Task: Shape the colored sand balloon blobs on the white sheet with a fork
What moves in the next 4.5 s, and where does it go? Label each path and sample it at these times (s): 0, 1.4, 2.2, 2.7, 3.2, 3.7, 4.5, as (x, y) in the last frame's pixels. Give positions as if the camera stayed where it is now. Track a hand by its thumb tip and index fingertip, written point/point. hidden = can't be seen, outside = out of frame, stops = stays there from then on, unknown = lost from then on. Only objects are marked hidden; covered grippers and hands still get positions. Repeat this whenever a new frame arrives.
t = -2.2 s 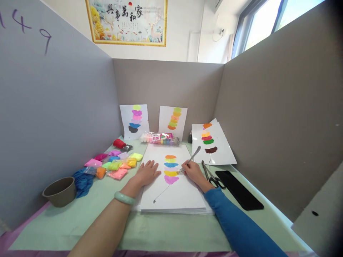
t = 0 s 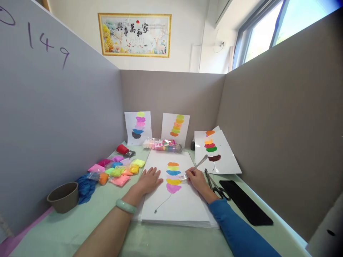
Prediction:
metal fork: (194, 168) (197, 169) (186, 180) (193, 163) (194, 163) (194, 166) (194, 161)
white sheet with orange, green, blue, lilac, yellow and pink blobs: (174, 186) (174, 186) (174, 186) (174, 187) (173, 192) stops
right hand: (187, 171)/(187, 174) (187, 168)/(185, 170) (186, 183)/(191, 186) (188, 163)/(189, 166) (191, 163)/(188, 169) (191, 167)/(190, 172) (186, 165)/(185, 167)

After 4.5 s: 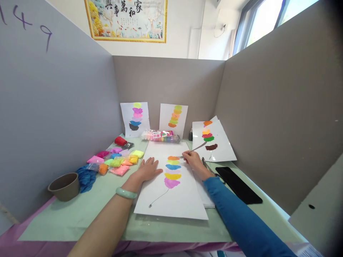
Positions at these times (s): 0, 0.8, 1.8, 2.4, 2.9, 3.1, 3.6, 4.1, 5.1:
metal fork: (192, 151) (192, 154) (192, 154) (194, 154) (193, 155) (193, 154) (193, 154) (193, 154) (198, 155)

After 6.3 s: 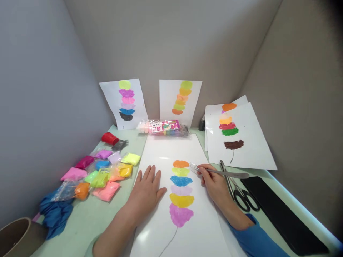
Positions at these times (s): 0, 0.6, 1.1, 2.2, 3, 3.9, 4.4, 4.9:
metal fork: (218, 172) (210, 170) (214, 170) (216, 167) (212, 169) (212, 169) (209, 167) (207, 167)
right hand: (201, 167)/(199, 170) (203, 168)/(201, 168) (198, 165)/(196, 165) (208, 171)/(207, 176) (205, 172)/(205, 180) (205, 171)/(204, 177) (204, 172)/(203, 176) (203, 172)/(201, 173)

